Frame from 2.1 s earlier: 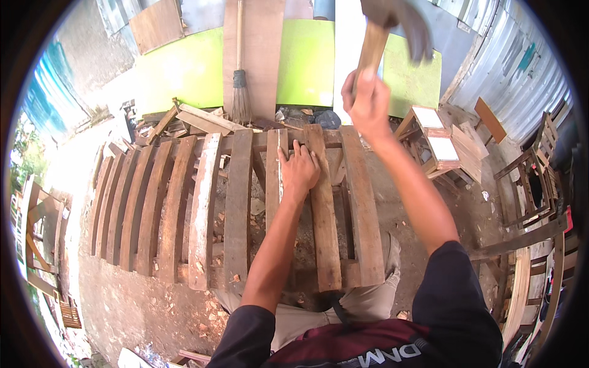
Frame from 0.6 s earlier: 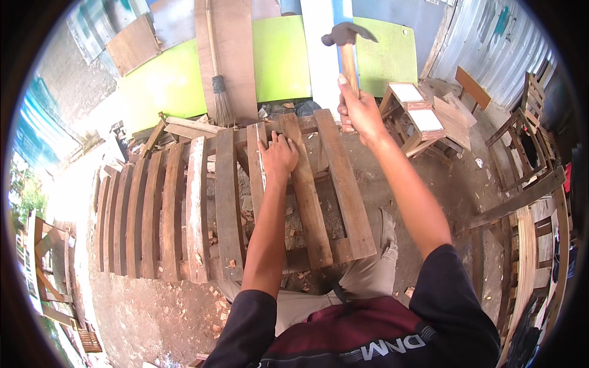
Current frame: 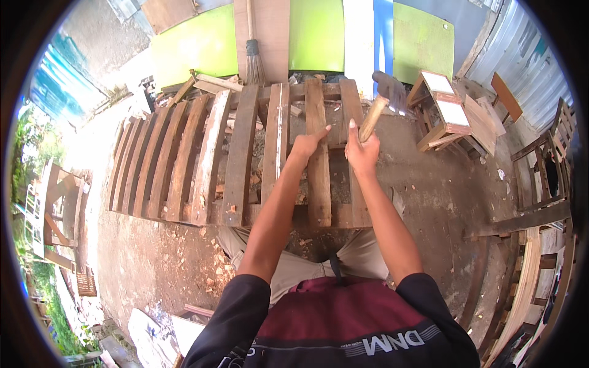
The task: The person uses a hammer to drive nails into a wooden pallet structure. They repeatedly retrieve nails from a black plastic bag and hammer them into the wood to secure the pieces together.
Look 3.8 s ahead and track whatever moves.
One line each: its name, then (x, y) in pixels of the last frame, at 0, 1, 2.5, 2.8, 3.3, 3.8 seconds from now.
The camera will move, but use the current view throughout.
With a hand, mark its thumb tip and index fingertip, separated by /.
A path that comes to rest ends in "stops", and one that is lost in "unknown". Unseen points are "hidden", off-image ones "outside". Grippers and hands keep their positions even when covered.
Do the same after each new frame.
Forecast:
left hand: (331, 127)/(314, 140) (328, 130)/(320, 141) (330, 134)/(311, 143) (325, 128)/(312, 138) (308, 130)/(307, 134) (309, 133)/(305, 131)

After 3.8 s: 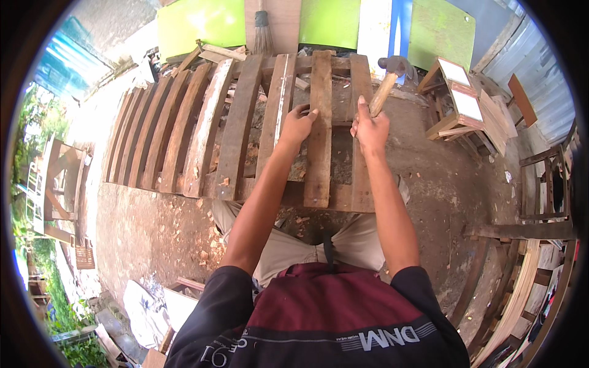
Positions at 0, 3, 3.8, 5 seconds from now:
claw hammer with wooden handle: (387, 84) (297, 160) stops
black plastic bag of nails: hidden (250, 298) (261, 284) (267, 281)
left hand: (313, 107)/(309, 106) (324, 340)/(326, 335) (264, 292)/(263, 290) (265, 290)/(259, 290)
right hand: (360, 97)/(359, 112) (335, 248)/(337, 238) (270, 287)/(271, 280) (270, 275)/(268, 273)

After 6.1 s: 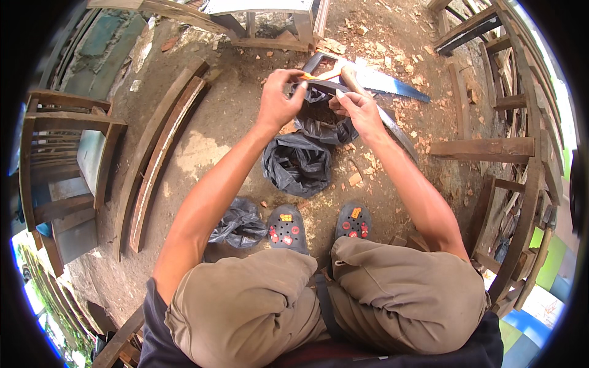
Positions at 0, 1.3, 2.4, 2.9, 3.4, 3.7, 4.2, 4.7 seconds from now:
claw hammer with wooden handle: (543, 250) (543, 250) (520, 310) (492, 344) (490, 347) (489, 349) (499, 344) (529, 309)
small metal nail: hidden (364, 112) (509, 246) (498, 243) (507, 240) (506, 241) (500, 248) (506, 248)
left hand: (306, 88)/(303, 76) (371, 115)/(363, 112) (513, 250)/(507, 242) (504, 247)/(494, 236) (512, 244)/(503, 237) (510, 244)/(502, 237) (502, 249)/(498, 239) (508, 250)/(503, 241)
right hand: (337, 94)/(331, 100) (514, 145)/(496, 165) (509, 320)/(498, 327) (477, 355)/(465, 361) (474, 358)/(466, 363) (474, 360)/(465, 365) (486, 356)/(475, 357) (519, 326)/(506, 324)

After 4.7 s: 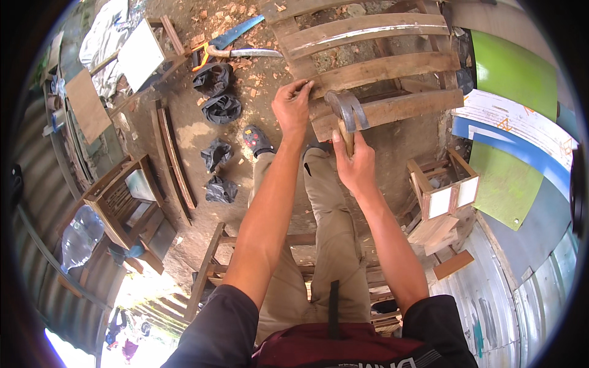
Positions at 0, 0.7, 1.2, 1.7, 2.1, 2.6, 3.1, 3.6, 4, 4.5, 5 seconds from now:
claw hammer with wooden handle: (346, 118) (326, 105) (329, 105) (334, 108) (338, 108) (332, 110) (332, 104) (364, 113) (347, 118) (334, 102) (267, 128)
left hand: (309, 84)/(303, 81) (310, 90)/(308, 83) (312, 89)/(310, 84) (305, 87)/(292, 81) (311, 86)/(302, 86) (308, 86)/(305, 86) (309, 87)/(304, 86) (307, 87)/(305, 87) (306, 86)/(305, 86) (295, 104)/(299, 106) (238, 122)/(240, 123)
right hand: (334, 135)/(341, 136) (320, 121)/(329, 120) (324, 123)/(333, 116) (328, 122)/(334, 117) (329, 122)/(335, 116) (330, 126)/(336, 116) (331, 121)/(338, 119) (343, 127)/(344, 134) (330, 121)/(337, 116) (331, 118)/(338, 119) (271, 141)/(278, 150)

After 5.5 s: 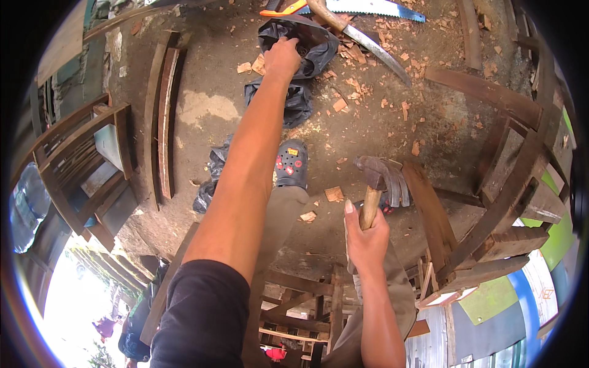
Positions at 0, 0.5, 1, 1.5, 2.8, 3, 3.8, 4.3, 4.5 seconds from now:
claw hammer with wooden handle: (375, 191) (388, 191) (386, 232) (420, 308) (449, 296) (462, 287) (466, 273) (463, 282) (468, 293)
small metal nail: hidden hidden hidden (458, 259) (470, 227) (469, 224) (466, 220) (469, 224) hidden
left hand: (294, 51)/(297, 43) (297, 53)/(292, 50) (325, 143)/(318, 134) (463, 262)/(454, 249) (473, 229)/(464, 222) (469, 224)/(467, 223) (463, 221)/(465, 224) (469, 223)/(464, 224) (473, 226)/(464, 226)
right hand: (348, 205)/(354, 217) (359, 204)/(366, 219) (363, 240)/(365, 249) (402, 316)/(395, 316) (436, 308)/(429, 296) (449, 304)/(449, 284) (452, 290)/(457, 274) (453, 294)/(455, 279) (454, 305)/(456, 290)

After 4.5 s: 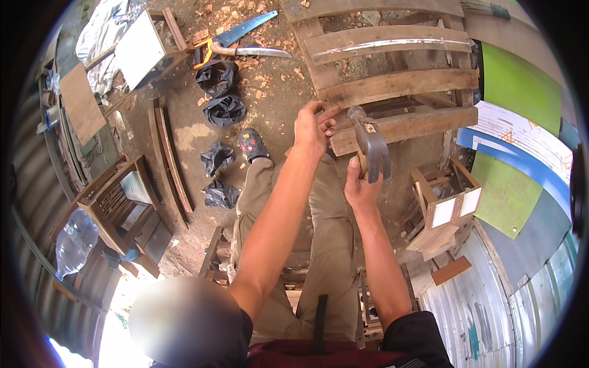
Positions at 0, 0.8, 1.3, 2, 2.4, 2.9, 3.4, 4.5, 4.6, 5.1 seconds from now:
claw hammer with wooden handle: (368, 147) (369, 157) (365, 164) (368, 164) (347, 130) (360, 136) (277, 153) (246, 74) stops
left hand: (324, 99)/(324, 105) (322, 93)/(317, 94) (321, 91)/(319, 93) (320, 96)/(318, 99) (319, 93)/(318, 97) (319, 96)/(314, 97) (219, 116)/(213, 125) (220, 75)/(218, 74) (219, 74)/(218, 74) (213, 74)/(215, 72)
right hand: (350, 159)/(355, 151) (344, 165)/(351, 160) (343, 162)/(349, 154) (346, 162)/(349, 155) (339, 144)/(345, 141) (343, 145)/(350, 145) (261, 160)/(263, 173) (237, 85)/(249, 89) (237, 85)/(250, 88) (236, 89)/(248, 92)

